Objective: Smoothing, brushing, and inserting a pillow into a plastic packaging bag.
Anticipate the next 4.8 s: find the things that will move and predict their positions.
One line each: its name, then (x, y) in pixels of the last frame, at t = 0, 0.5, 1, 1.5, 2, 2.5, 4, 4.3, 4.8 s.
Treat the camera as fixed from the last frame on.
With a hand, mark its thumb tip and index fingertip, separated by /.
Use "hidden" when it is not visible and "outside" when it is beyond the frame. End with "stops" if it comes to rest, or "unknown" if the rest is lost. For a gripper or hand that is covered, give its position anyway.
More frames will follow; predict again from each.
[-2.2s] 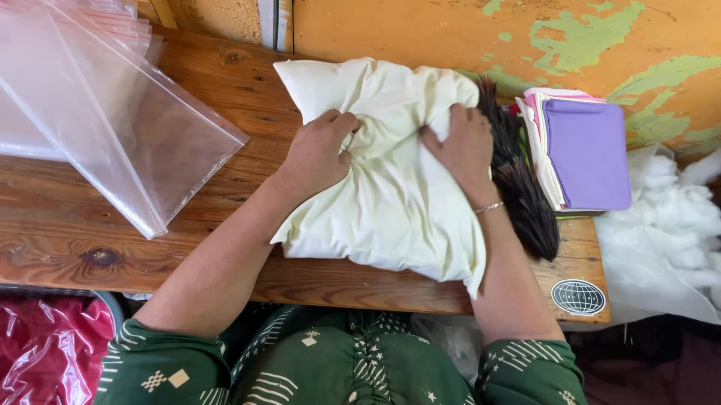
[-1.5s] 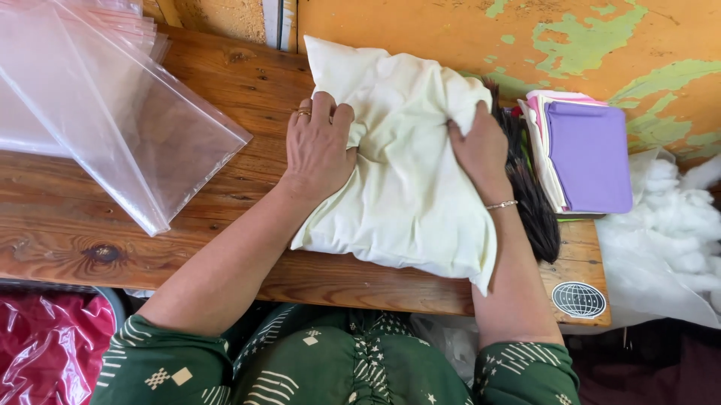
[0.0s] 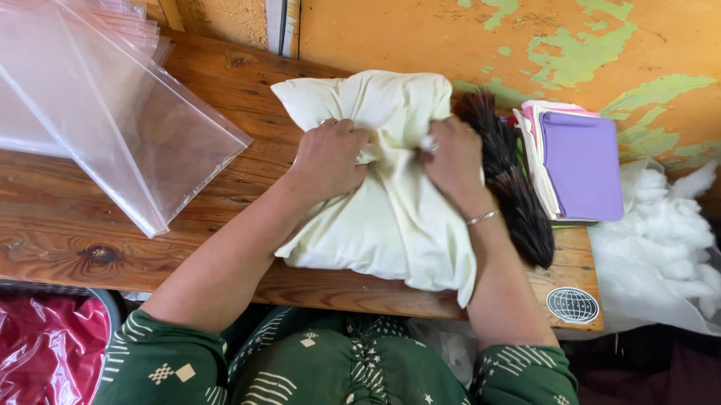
cream square pillow: (381, 180) (386, 186) (383, 178) (354, 203) (353, 204) (390, 221) (366, 216) (382, 238) (381, 229)
left hand: (361, 166)/(365, 149) (367, 169)/(368, 98) (358, 112)/(350, 99) (360, 162)/(349, 137) (366, 162)/(356, 151) (358, 222)/(350, 203) (324, 85)/(327, 85) (362, 167)/(366, 142) (366, 105)/(334, 93)
right hand: (421, 155)/(434, 141) (435, 198)/(464, 184) (505, 128)/(507, 175) (365, 189)/(375, 171) (361, 199)/(360, 176) (475, 141)/(485, 140) (438, 159)/(446, 159) (511, 136)/(523, 114) (442, 152)/(449, 149)

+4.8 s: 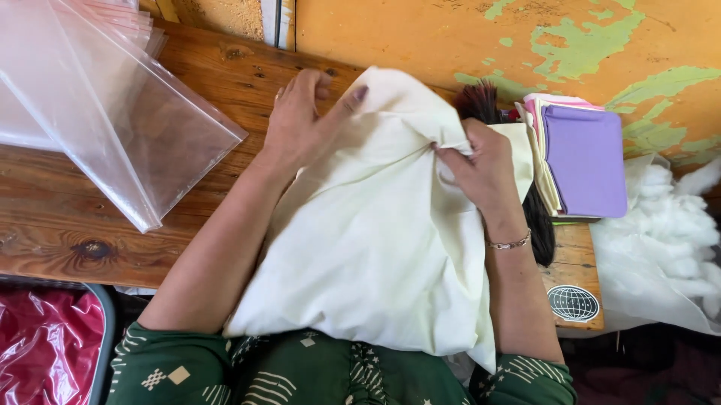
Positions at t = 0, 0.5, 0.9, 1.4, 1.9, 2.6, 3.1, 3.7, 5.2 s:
cream square pillow: (377, 225) (375, 247) (383, 224) (371, 235) (364, 235) (373, 236) (378, 230) (375, 237) (379, 245)
left hand: (362, 99)/(330, 86) (395, 173)/(397, 140) (392, 167)/(401, 136) (384, 150)/(384, 119) (378, 186)/(387, 133) (380, 139)/(373, 119) (377, 156)/(383, 137) (391, 167)/(390, 137) (410, 168)/(398, 133)
right hand: (441, 147)/(448, 144) (397, 190)/(400, 175) (452, 129)/(445, 116) (393, 171)/(400, 131) (433, 169)/(428, 146) (408, 177)/(410, 161) (438, 134)/(437, 155) (407, 172)/(425, 144) (385, 169)/(397, 162)

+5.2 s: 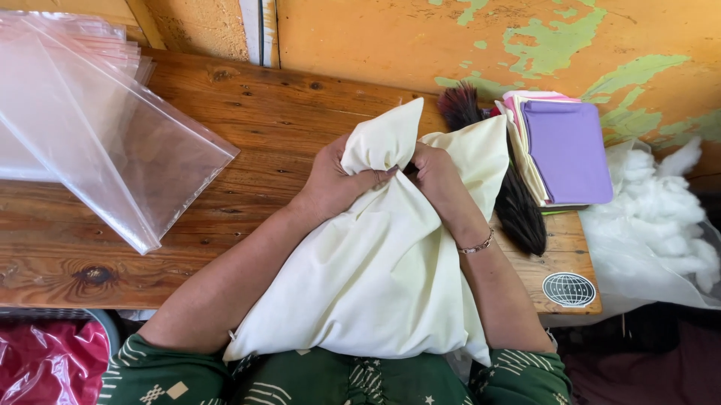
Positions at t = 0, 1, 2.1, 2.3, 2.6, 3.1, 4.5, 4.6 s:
cream square pillow: (374, 247) (369, 241) (348, 244) (341, 252) (376, 232) (360, 232) (347, 205) (359, 201)
left hand: (397, 170)/(383, 139) (389, 180)/(387, 124) (368, 186)/(345, 142) (344, 177)/(333, 160) (330, 152)/(312, 141) (330, 163)/(318, 153) (358, 163)/(344, 128) (358, 166)/(344, 131)
right hand: (373, 174)/(385, 166) (410, 151)/(424, 143) (367, 174)/(386, 149) (352, 190)/(356, 173) (450, 129)/(459, 132) (446, 272)/(442, 248) (364, 187)/(379, 156) (395, 155)/(399, 142)

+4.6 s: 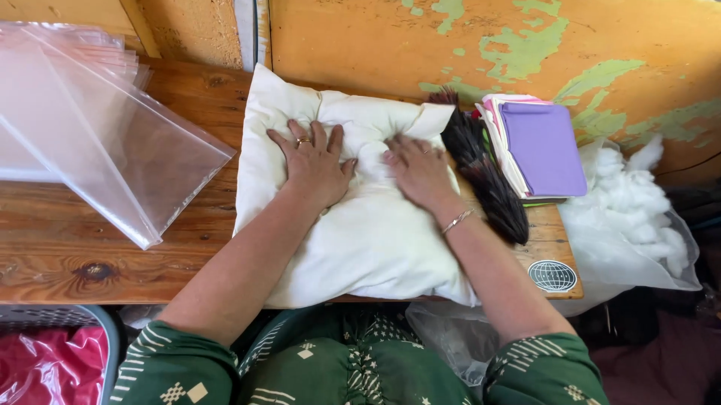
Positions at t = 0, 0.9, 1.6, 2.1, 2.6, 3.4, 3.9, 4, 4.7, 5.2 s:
cream square pillow: (351, 197) (340, 205) (344, 205) (343, 207) (338, 201) (346, 198) (346, 189) (347, 188) (348, 178) (344, 174)
left hand: (350, 162)/(336, 131) (360, 138)/(354, 111) (351, 142)/(344, 133) (363, 126)/(350, 134) (356, 137)/(335, 95) (359, 127)/(345, 108) (357, 318)/(364, 243) (382, 330)/(370, 246) (345, 252)/(329, 246) (348, 248)/(319, 252)
right hand: (385, 152)/(388, 141) (370, 130)/(380, 114) (389, 119)/(421, 111) (382, 122)/(398, 117) (339, 153)/(358, 116) (441, 194)/(443, 175) (418, 312)/(421, 243) (394, 306)/(403, 239) (426, 253)/(414, 247) (421, 247)/(414, 239)

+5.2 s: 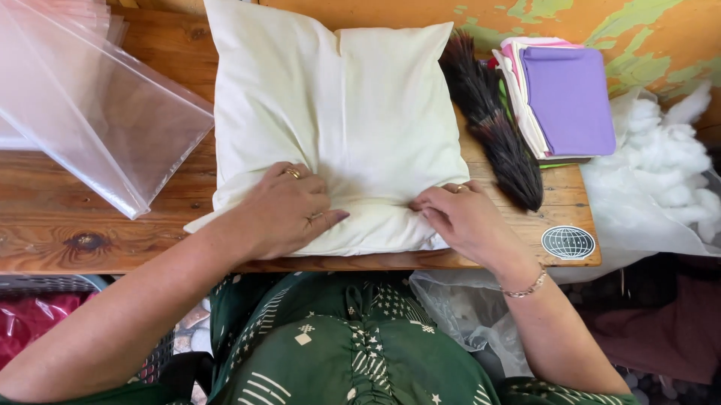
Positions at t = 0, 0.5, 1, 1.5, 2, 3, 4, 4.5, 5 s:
cream square pillow: (338, 135) (340, 136) (342, 133) (345, 130) (364, 150) (366, 153) (345, 151) (342, 152) (336, 154)
dark feather duster: (492, 121) (492, 121) (492, 121) (492, 121) (492, 121) (492, 121) (492, 121) (485, 100) (544, 48)
left hand: (343, 216)/(314, 221) (341, 224)/(339, 176) (310, 204)/(306, 182) (348, 195)/(347, 104) (283, 179)/(266, 157) (366, 209)/(348, 104) (362, 192)/(348, 125) (371, 175)/(358, 120) (415, 241)/(422, 183)
right hand: (424, 214)/(416, 206) (394, 231)/(386, 157) (424, 198)/(418, 176) (365, 206)/(365, 122) (451, 179)/(459, 123) (418, 199)/(427, 89) (405, 196)/(408, 145) (461, 127)/(486, 120) (536, 141)/(541, 135)

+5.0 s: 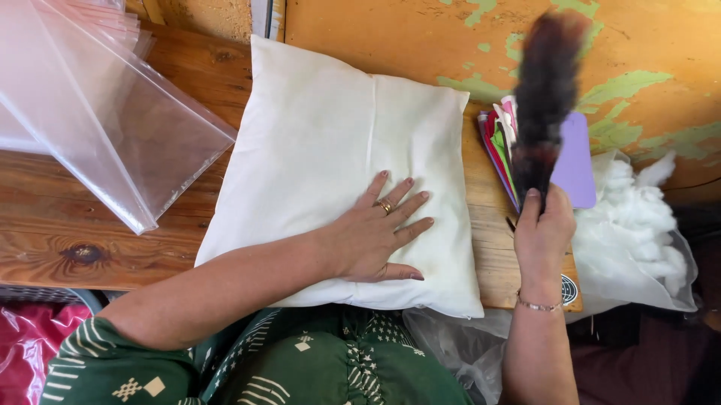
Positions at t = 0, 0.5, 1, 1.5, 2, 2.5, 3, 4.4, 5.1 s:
cream square pillow: (349, 186) (346, 175) (345, 176) (345, 175) (353, 179) (387, 198) (382, 211) (370, 182) (355, 225)
dark feather duster: (544, 110) (474, 124) (415, 103) (397, 128) (454, 148) (489, 120) (458, 140) (442, 129) (497, 145)
left hand: (421, 278)/(429, 221) (415, 236)/(399, 193) (419, 241)/(416, 190) (416, 204)/(393, 149) (407, 195)/(384, 149) (397, 151)/(384, 129) (358, 119)/(346, 114) (389, 190)/(378, 150) (398, 206)/(392, 151)
right hand: (534, 192)/(538, 187) (505, 172)/(504, 162) (469, 153)/(463, 143) (452, 185)/(444, 173) (438, 229)/(458, 203) (505, 181)/(530, 173) (476, 226)/(485, 213) (475, 197)/(473, 174) (500, 241)/(506, 216)

